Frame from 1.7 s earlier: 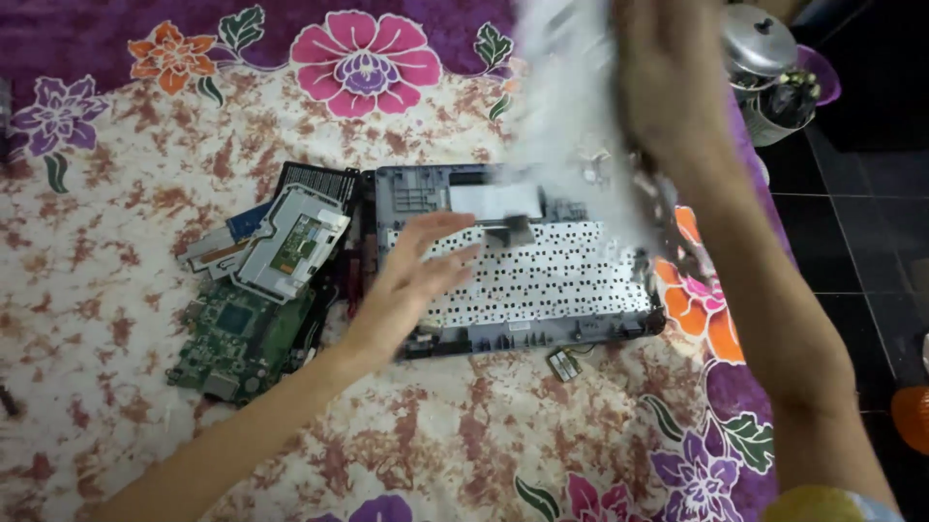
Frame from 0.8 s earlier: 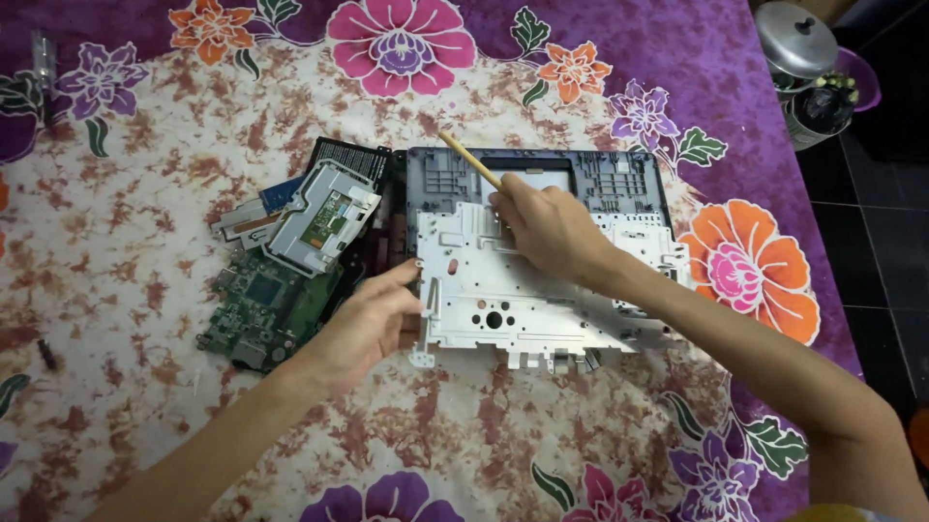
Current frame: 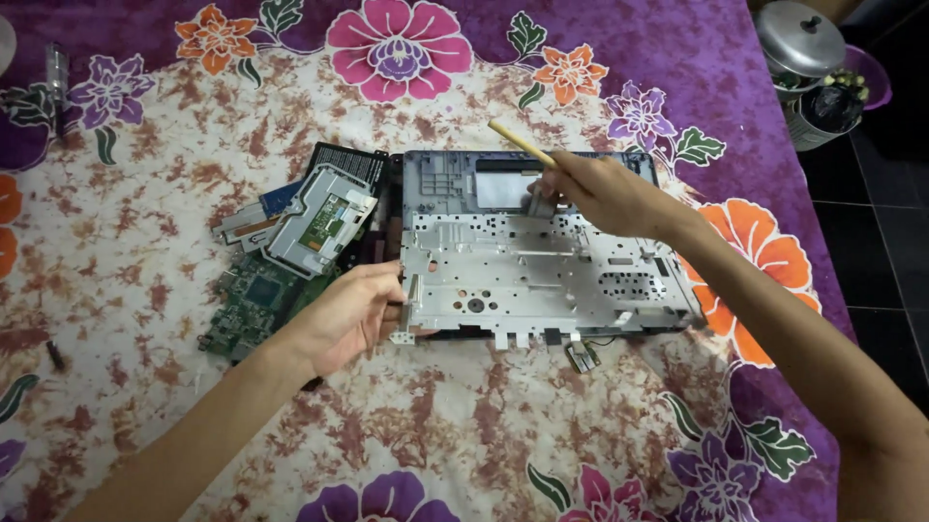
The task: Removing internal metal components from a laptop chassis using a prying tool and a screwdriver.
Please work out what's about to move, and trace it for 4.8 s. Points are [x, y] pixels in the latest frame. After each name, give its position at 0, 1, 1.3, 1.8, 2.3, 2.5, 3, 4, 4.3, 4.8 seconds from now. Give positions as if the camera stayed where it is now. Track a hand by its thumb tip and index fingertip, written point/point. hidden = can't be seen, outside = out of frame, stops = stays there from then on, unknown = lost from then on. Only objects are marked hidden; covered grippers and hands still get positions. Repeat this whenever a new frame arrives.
silver metal keyboard backing plate: [544, 276] [530, 264] [533, 261] [534, 254] [536, 247] [534, 252] [536, 248] [539, 249] stops
wooden prying stick: [530, 149] [661, 129] [660, 213] [595, 272] [590, 263] [589, 265] [592, 267] [590, 268] [587, 269] [587, 275]
left hand: [401, 299]/[407, 267] [398, 269]/[388, 243] [401, 273]/[392, 246] [406, 275]/[412, 244] [410, 283]/[403, 233] [390, 298]/[405, 253] [405, 311]/[412, 275] [409, 312]/[414, 274] [405, 305]/[407, 272] [483, 349]/[500, 321]
right hand: [548, 174]/[551, 187] [668, 171]/[651, 191] [663, 262]/[650, 253] [598, 306]/[599, 273] [599, 304]/[585, 261] [601, 304]/[586, 263] [606, 305]/[593, 268] [609, 307]/[596, 267] [606, 308]/[592, 269] [608, 316]/[601, 287]

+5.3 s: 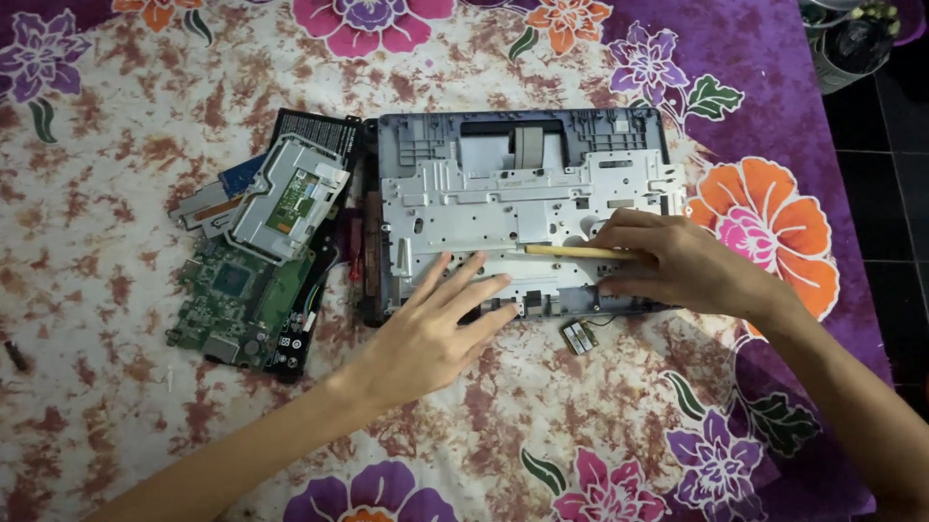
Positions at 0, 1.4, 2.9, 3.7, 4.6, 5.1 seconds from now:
silver metal keyboard backing plate: [531, 228] [527, 226] [518, 207] [517, 224] [526, 233] [535, 231]
wooden prying stick: [581, 252] [724, 167] [754, 154] [740, 179] [701, 120] [678, 120]
left hand: [490, 336]/[519, 311] [528, 328]/[522, 318] [517, 282]/[508, 234] [629, 333]/[658, 263] [532, 266]/[572, 223] [514, 181]/[566, 173]
right hand: [602, 291]/[594, 263] [683, 240]/[693, 213] [682, 218]/[695, 190] [681, 249]/[693, 222] [679, 166]/[680, 155] [656, 176]/[656, 154]

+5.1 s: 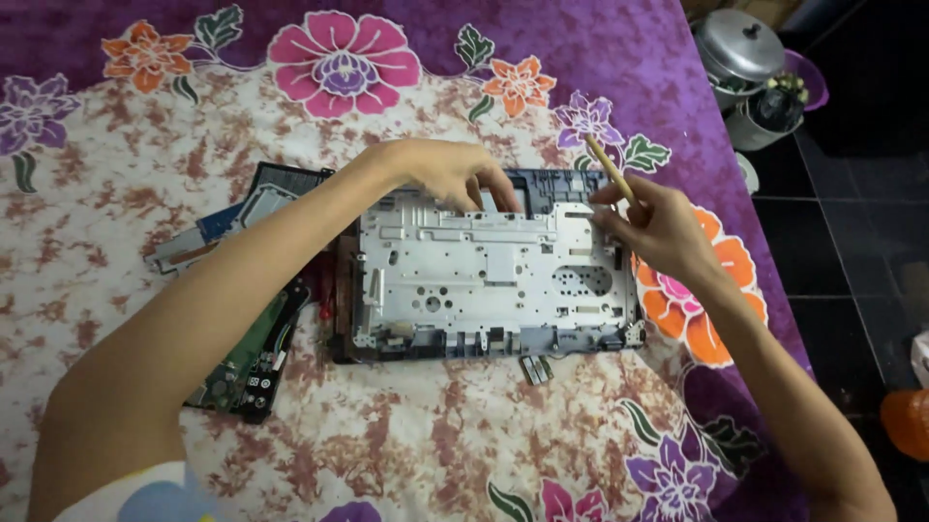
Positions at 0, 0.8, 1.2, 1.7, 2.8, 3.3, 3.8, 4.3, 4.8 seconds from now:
wooden prying stick: [613, 173] [619, 175] [615, 175] [630, 176] [646, 174] stops
left hand: [475, 225]/[521, 217] [470, 227]/[502, 226] [470, 234]/[490, 236] [477, 222]/[491, 241] [496, 253]/[507, 266] [485, 256]/[501, 264] [491, 246]/[529, 235] [485, 246]/[515, 248] [481, 226]/[524, 239]
right hand: [599, 220]/[597, 201] [604, 225]/[604, 199] [603, 228]/[602, 199] [609, 228]/[609, 202] [621, 231]/[618, 203] stops

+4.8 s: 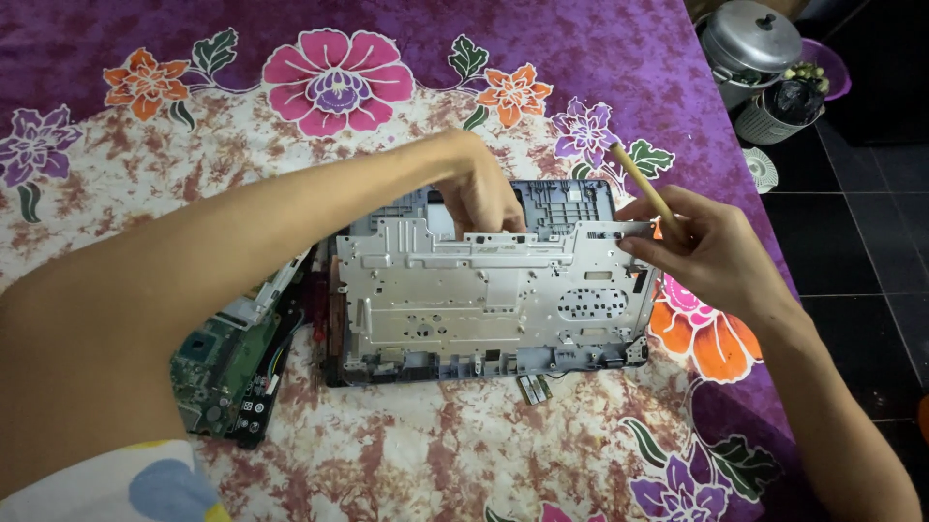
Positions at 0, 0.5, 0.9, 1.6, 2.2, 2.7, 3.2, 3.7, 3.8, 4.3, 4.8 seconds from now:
wooden prying stick: [647, 191] [643, 193] [645, 193] [642, 193] [638, 191] [637, 192] [638, 191] [634, 191] [627, 193] stops
left hand: [475, 243]/[523, 252] [471, 241]/[525, 255] [468, 236]/[510, 257] [488, 271]/[520, 267] [494, 274]/[522, 267] [508, 282]/[514, 283] [502, 279]/[525, 276] [491, 273]/[504, 280] [490, 271]/[506, 277] [496, 276]/[526, 271] [455, 267]/[504, 273]
right hand: [625, 249]/[618, 220] [621, 249]/[616, 220] [625, 252]/[621, 221] [623, 248]/[617, 222] [621, 247]/[614, 217] [620, 246]/[614, 218] [621, 247]/[614, 218] [616, 247]/[612, 217] [614, 246]/[611, 215] [609, 244]/[607, 205] [616, 245]/[606, 220]

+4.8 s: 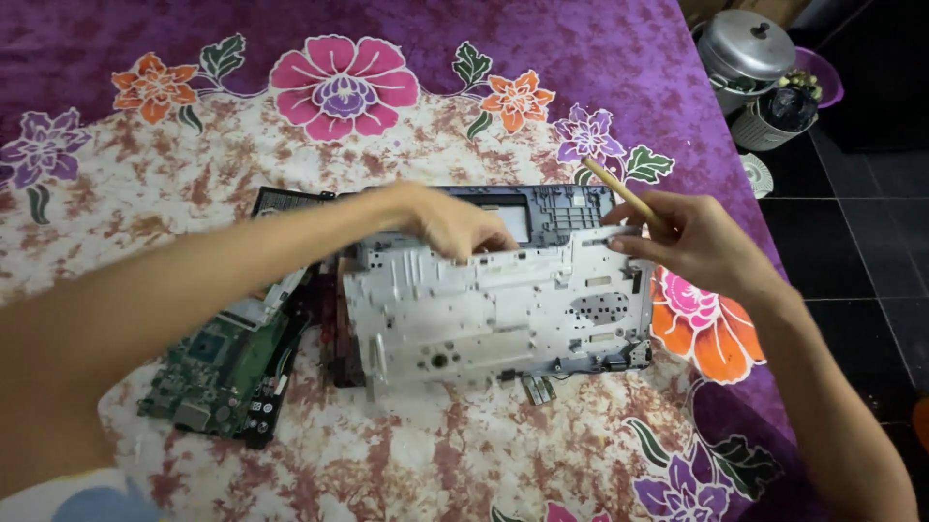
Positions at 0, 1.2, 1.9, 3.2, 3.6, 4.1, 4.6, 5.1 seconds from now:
silver metal keyboard backing plate: [493, 307] [507, 273] [499, 269] [502, 285] stops
wooden prying stick: [626, 194] [692, 171] [677, 171] [634, 190] [619, 190] [613, 190] [598, 194] [615, 186]
left hand: [458, 269]/[506, 276] [491, 260]/[515, 222] [409, 276]/[415, 242] [471, 303]/[497, 314] [485, 320]/[508, 302] [506, 289]/[512, 284] [489, 281]/[510, 267] [356, 324]/[371, 253]
right hand: [617, 248]/[607, 223] [646, 216]/[636, 218] [635, 217]/[626, 218] [607, 233]/[602, 237] [602, 234]/[598, 239] [596, 227]/[593, 230] [589, 233]/[588, 244] [603, 231]/[597, 238]

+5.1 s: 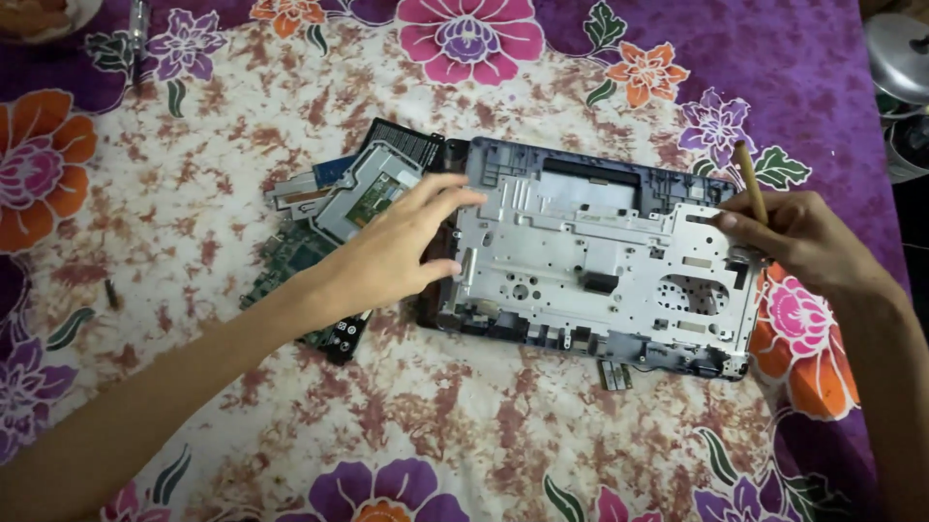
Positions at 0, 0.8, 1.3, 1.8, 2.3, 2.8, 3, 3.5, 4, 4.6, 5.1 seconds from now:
silver metal keyboard backing plate: [598, 264] [592, 271] [595, 259] [589, 253] [596, 261] [593, 268] [593, 265] [596, 266] [603, 262] [612, 246] [620, 245]
wooden prying stick: [752, 184] [735, 202] [749, 161] [757, 169] [754, 179] [746, 182] [743, 187] [750, 187] [768, 190] [763, 193] [807, 177]
blue-grey laptop top case: [598, 255] [598, 255] [598, 255] [598, 255] [598, 255] [598, 255] [598, 255] [598, 255] [598, 255] [615, 240] [621, 238]
left hand: [457, 271]/[486, 204] [456, 254]/[473, 168] [452, 255]/[476, 182] [453, 258]/[476, 186] [465, 251]/[490, 183] [465, 261]/[489, 190] [467, 259]/[490, 187] [469, 255]/[489, 190] [471, 250]/[504, 181] [481, 222]/[497, 141] [458, 291]/[479, 193]
right hand: [725, 230]/[713, 237] [722, 263]/[710, 220] [725, 219]/[719, 201] [728, 224]/[718, 204] [725, 238]/[714, 209] [719, 237]/[704, 214] [718, 238]/[702, 215] [722, 241]/[707, 213] [735, 246]/[715, 218] [735, 245]/[718, 204] [754, 226]/[737, 199]

